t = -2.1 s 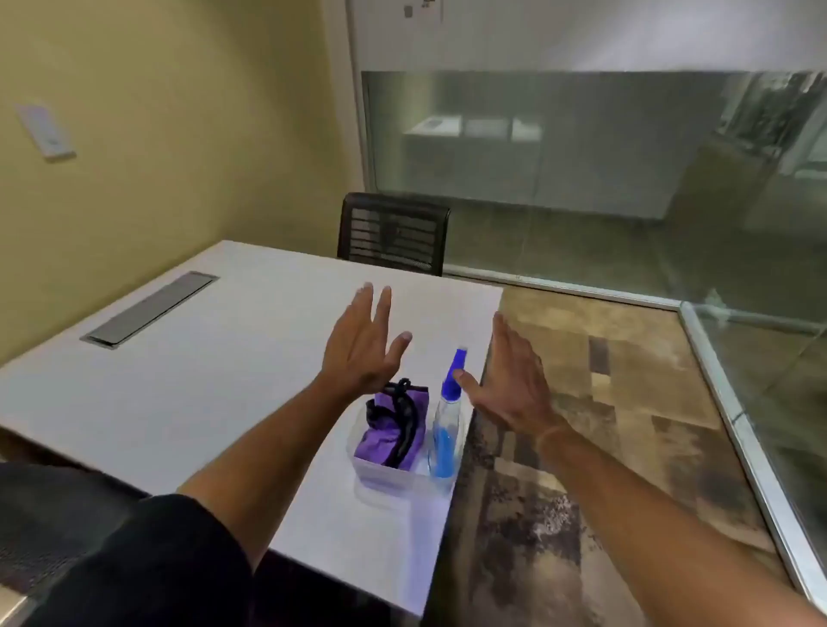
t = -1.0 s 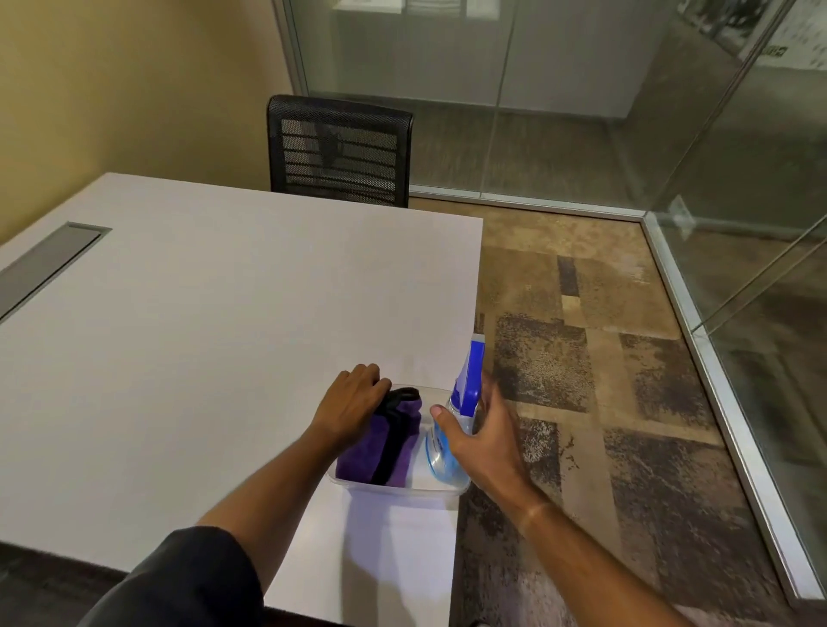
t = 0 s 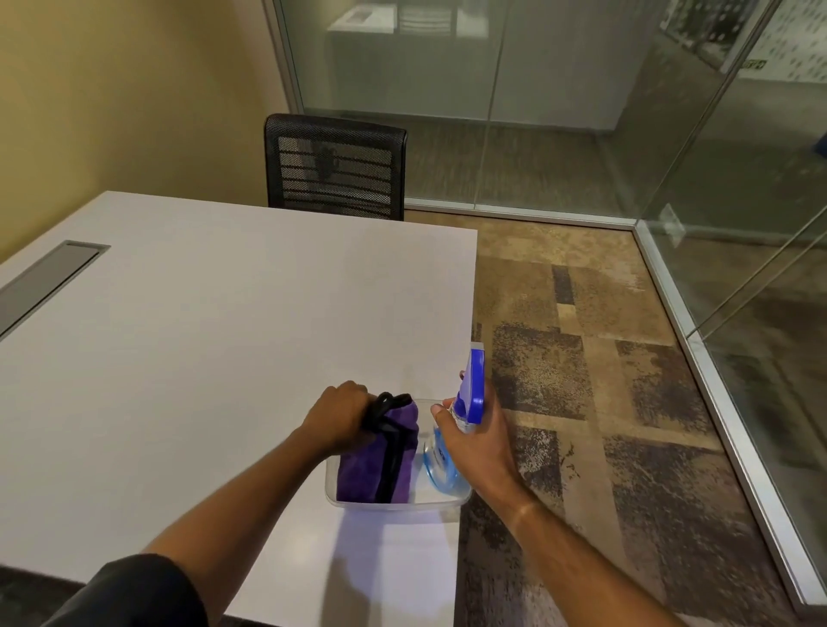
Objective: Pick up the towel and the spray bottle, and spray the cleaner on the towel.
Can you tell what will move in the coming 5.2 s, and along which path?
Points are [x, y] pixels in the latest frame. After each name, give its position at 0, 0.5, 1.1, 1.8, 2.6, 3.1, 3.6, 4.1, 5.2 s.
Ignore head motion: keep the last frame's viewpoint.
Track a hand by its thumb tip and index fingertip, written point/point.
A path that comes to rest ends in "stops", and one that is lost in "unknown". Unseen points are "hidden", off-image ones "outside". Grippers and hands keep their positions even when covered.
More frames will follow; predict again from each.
purple towel with black trim: [380, 451] [371, 426] [373, 380] [408, 424] [404, 436] [395, 422] [368, 412] [313, 409] [265, 385]
spray bottle with blue trigger head: [457, 429] [456, 432] [550, 473] [566, 595] [629, 607] outside [572, 551] [460, 446] [462, 518]
left hand: [373, 423]/[365, 421] [355, 417]/[350, 408] [353, 368]/[359, 340] [368, 408]/[372, 374] [361, 408]/[371, 368] [355, 399]/[361, 360] [330, 395]/[338, 360] [286, 398]/[296, 372] [237, 372]/[251, 331]
right hand: [431, 405]/[451, 389] [428, 395]/[449, 369] [488, 393]/[504, 384] [489, 546]/[468, 519] [547, 513]/[533, 504] [531, 549]/[514, 539] [514, 448]/[500, 426] [433, 375]/[447, 363] [487, 425]/[526, 395]

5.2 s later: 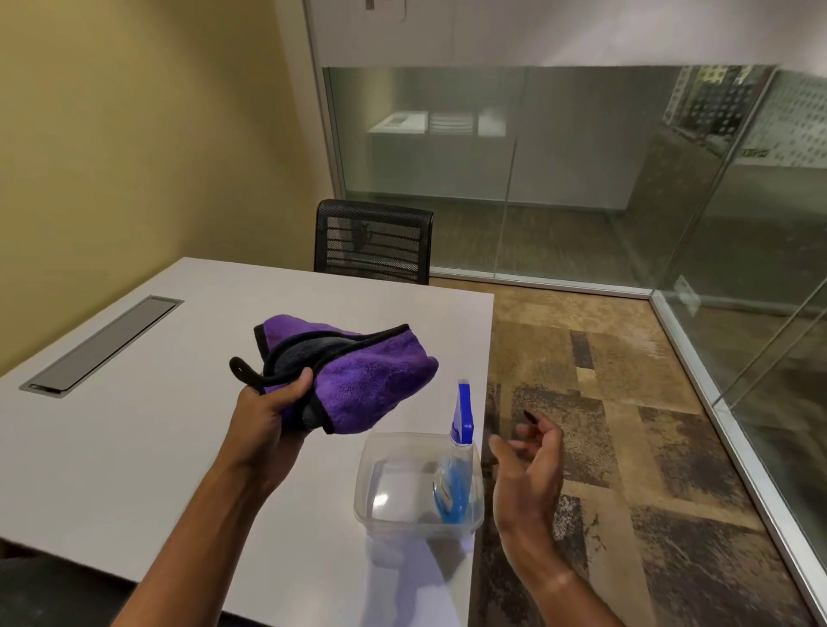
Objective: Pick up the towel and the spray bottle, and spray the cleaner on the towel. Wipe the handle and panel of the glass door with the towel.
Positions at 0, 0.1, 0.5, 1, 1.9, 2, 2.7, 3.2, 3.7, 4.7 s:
purple towel with black trim: [341, 372] [353, 364] [435, 367] [611, 421] hidden hidden hidden outside hidden hidden
left hand: [314, 375]/[321, 350] [319, 366]/[329, 338] [391, 362]/[411, 333] [552, 408]/[563, 385] outside outside outside outside outside outside
right hand: [491, 435]/[520, 410] [484, 422]/[498, 400] [511, 359]/[459, 349] [697, 411]/[641, 377] unknown

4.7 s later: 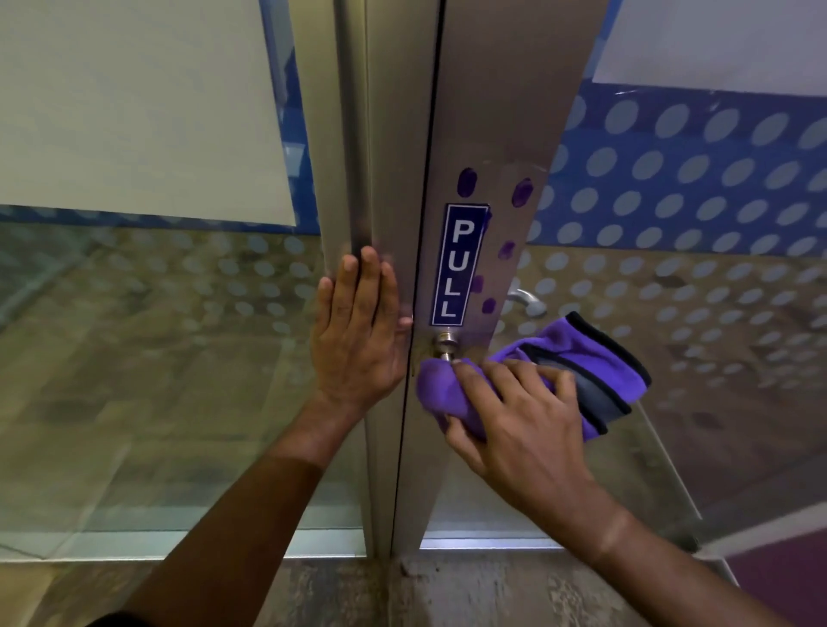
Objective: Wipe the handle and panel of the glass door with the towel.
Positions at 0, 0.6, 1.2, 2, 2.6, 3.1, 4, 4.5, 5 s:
purple towel with black trim: [536, 378] [540, 379] [538, 379] [539, 380] [535, 380] [550, 380] [518, 411] [487, 422] [517, 502]
right hand: [453, 413]/[469, 367] [453, 380]/[471, 386] [447, 395]/[466, 374] [442, 391]/[468, 368] [440, 392]/[467, 361] [481, 402]/[496, 373] [574, 364]/[545, 354] [535, 383]/[503, 364] [559, 449]/[515, 434]

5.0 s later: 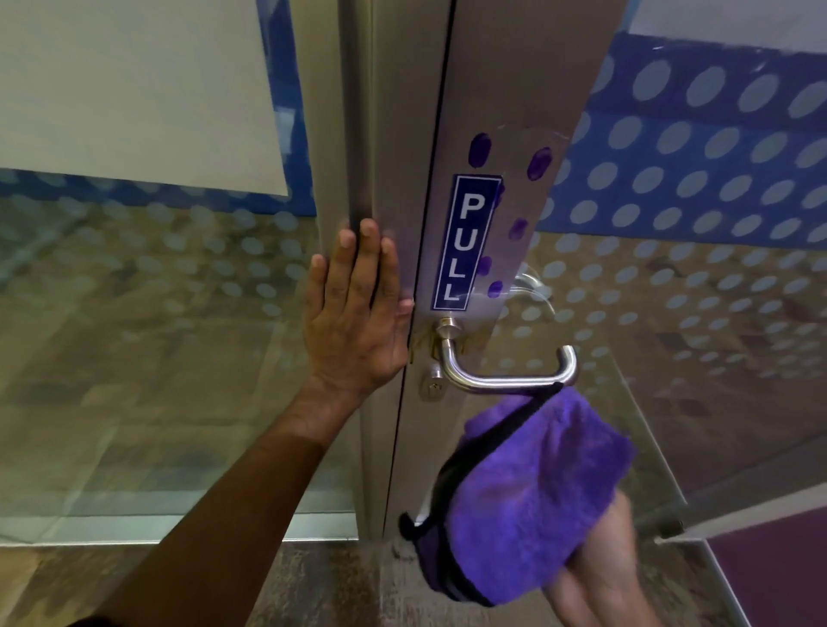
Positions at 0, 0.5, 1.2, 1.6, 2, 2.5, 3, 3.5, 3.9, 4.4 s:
purple towel with black trim: [521, 494] [566, 361] [511, 363] [532, 351] [525, 360] [523, 360] [523, 363] [511, 366] [542, 494] [475, 380]
right hand: [565, 440]/[519, 424] [614, 330]/[576, 351] [485, 388]/[507, 337] [444, 369]/[433, 342] [447, 376]/[443, 335] [454, 368]/[465, 338] [460, 361]/[475, 332] [509, 390]/[499, 315] [546, 467]/[586, 451] [443, 379]/[495, 352]

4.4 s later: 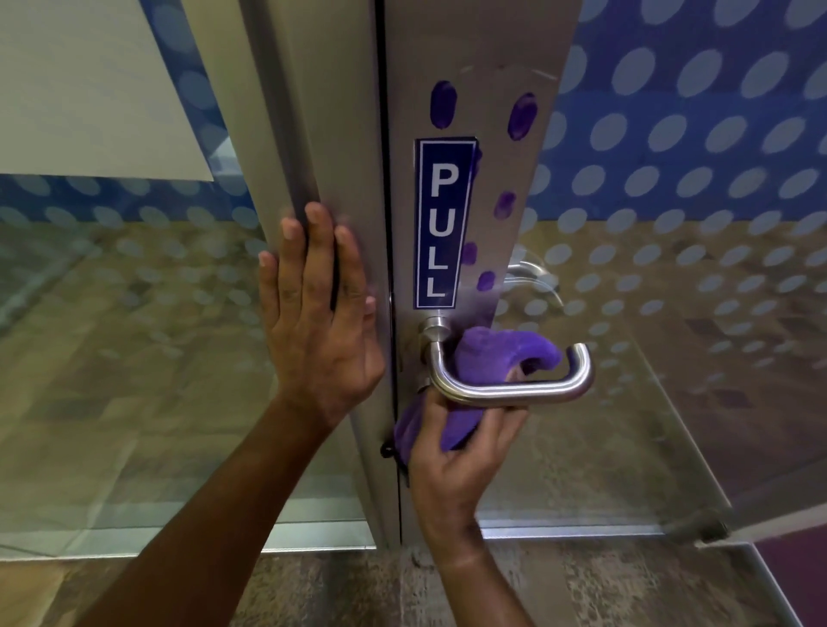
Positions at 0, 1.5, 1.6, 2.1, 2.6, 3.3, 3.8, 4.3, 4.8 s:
purple towel with black trim: [472, 388] [494, 358] [490, 375] [494, 379] [505, 374] [433, 494] [393, 517] [391, 521] [371, 523]
left hand: [360, 289]/[326, 223] [363, 288]/[331, 226] [361, 289]/[330, 227] [364, 289]/[332, 228] [362, 288]/[332, 223] [360, 306]/[331, 244] stops
right hand: [435, 388]/[494, 354] [449, 379]/[487, 319] [451, 409]/[470, 350] [451, 412]/[474, 349] [474, 411]/[476, 342] [437, 493]/[464, 437] [414, 490]/[422, 433] [442, 468]/[382, 446] [385, 499]/[391, 451]

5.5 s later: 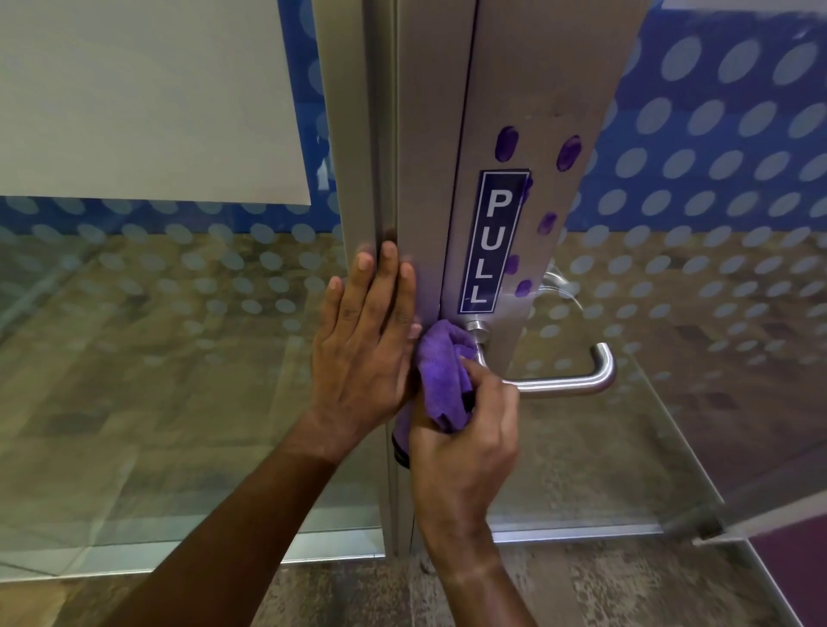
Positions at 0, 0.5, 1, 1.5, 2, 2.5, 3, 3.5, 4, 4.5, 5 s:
purple towel with black trim: [439, 388] [433, 399] [426, 398] [419, 411] [427, 392] [420, 392] [416, 418] [419, 418] [417, 423] [456, 476] [493, 517]
left hand: [415, 317]/[393, 257] [419, 319]/[400, 258] [421, 320]/[398, 259] [416, 320]/[395, 260] [435, 330]/[395, 260] [430, 324]/[395, 258] [415, 316]/[396, 260] [414, 315]/[396, 262] stops
right hand: [433, 381]/[459, 363] [434, 374]/[445, 354] [432, 359]/[453, 335] [434, 360]/[452, 336] [440, 345]/[458, 314] [440, 350]/[457, 321] [434, 360]/[452, 338] [437, 360]/[450, 340] [439, 381]/[449, 353] [481, 432]/[505, 423] [531, 433]/[534, 446]

